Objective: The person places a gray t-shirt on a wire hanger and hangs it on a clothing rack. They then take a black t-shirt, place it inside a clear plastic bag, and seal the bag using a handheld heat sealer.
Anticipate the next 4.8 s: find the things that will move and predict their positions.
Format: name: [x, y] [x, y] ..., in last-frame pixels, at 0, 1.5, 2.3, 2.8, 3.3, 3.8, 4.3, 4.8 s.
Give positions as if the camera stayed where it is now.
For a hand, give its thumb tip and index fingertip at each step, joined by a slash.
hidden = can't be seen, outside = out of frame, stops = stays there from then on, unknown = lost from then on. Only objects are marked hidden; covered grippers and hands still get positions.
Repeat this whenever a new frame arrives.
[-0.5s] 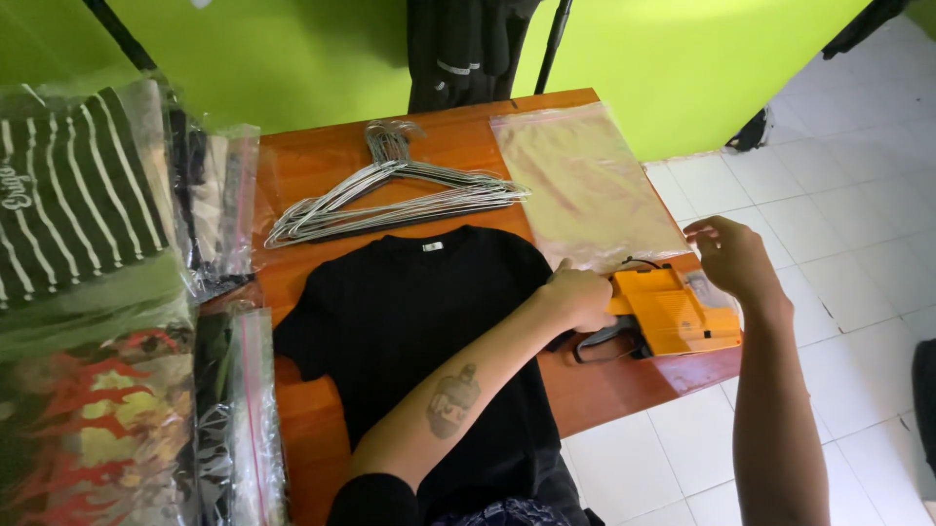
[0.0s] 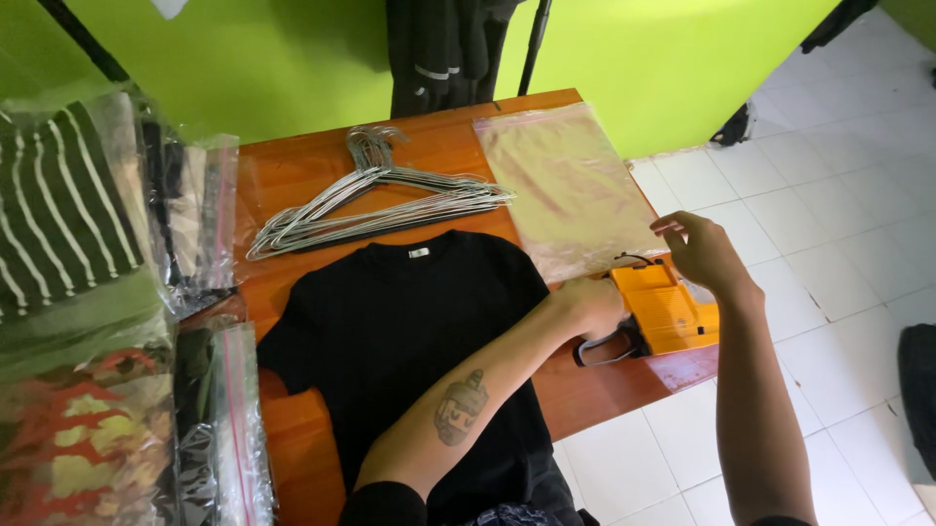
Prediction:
yellow price label gun: [661, 310] [536, 221] [374, 199] [377, 194] [377, 197] [375, 202] stops
left hand: [615, 316]/[605, 314] [473, 242]/[468, 192] [305, 241]/[300, 177] [310, 238]/[307, 171] [311, 240]/[305, 176] stops
right hand: [672, 232]/[657, 225] [601, 262]/[602, 189] [484, 224]/[486, 193] [494, 194]/[491, 163] [486, 199]/[487, 172] [480, 202]/[481, 177] [459, 241]/[451, 162] [460, 240]/[454, 164]

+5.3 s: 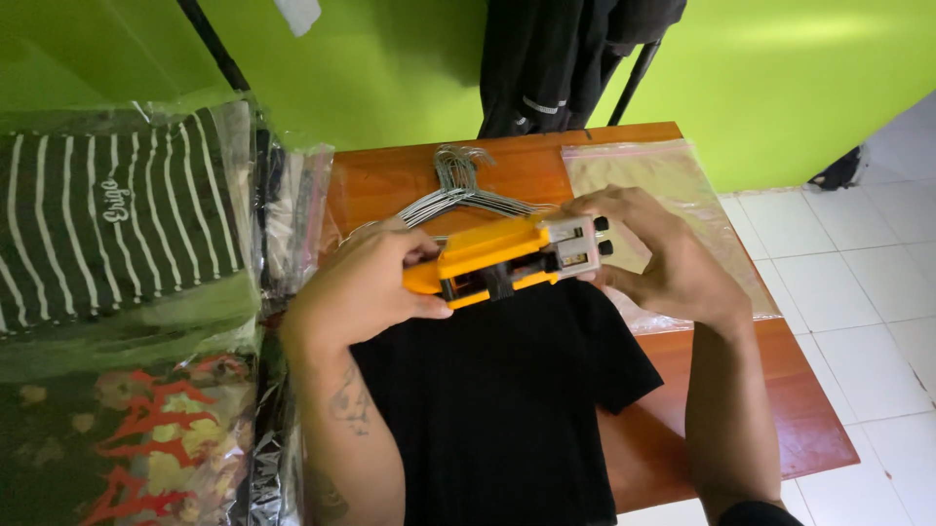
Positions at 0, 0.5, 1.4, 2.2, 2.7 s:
yellow price label gun: [500, 260] [498, 262] [479, 296] [451, 305] [466, 317]
left hand: [444, 318]/[435, 263] [443, 300]/[438, 248] [474, 363]/[456, 354] [458, 366]/[442, 360] [463, 380]/[444, 375]
right hand: [583, 283]/[574, 206] [582, 285]/[571, 216] [534, 290]/[517, 278] [557, 379]/[534, 374] [517, 292]/[521, 267]

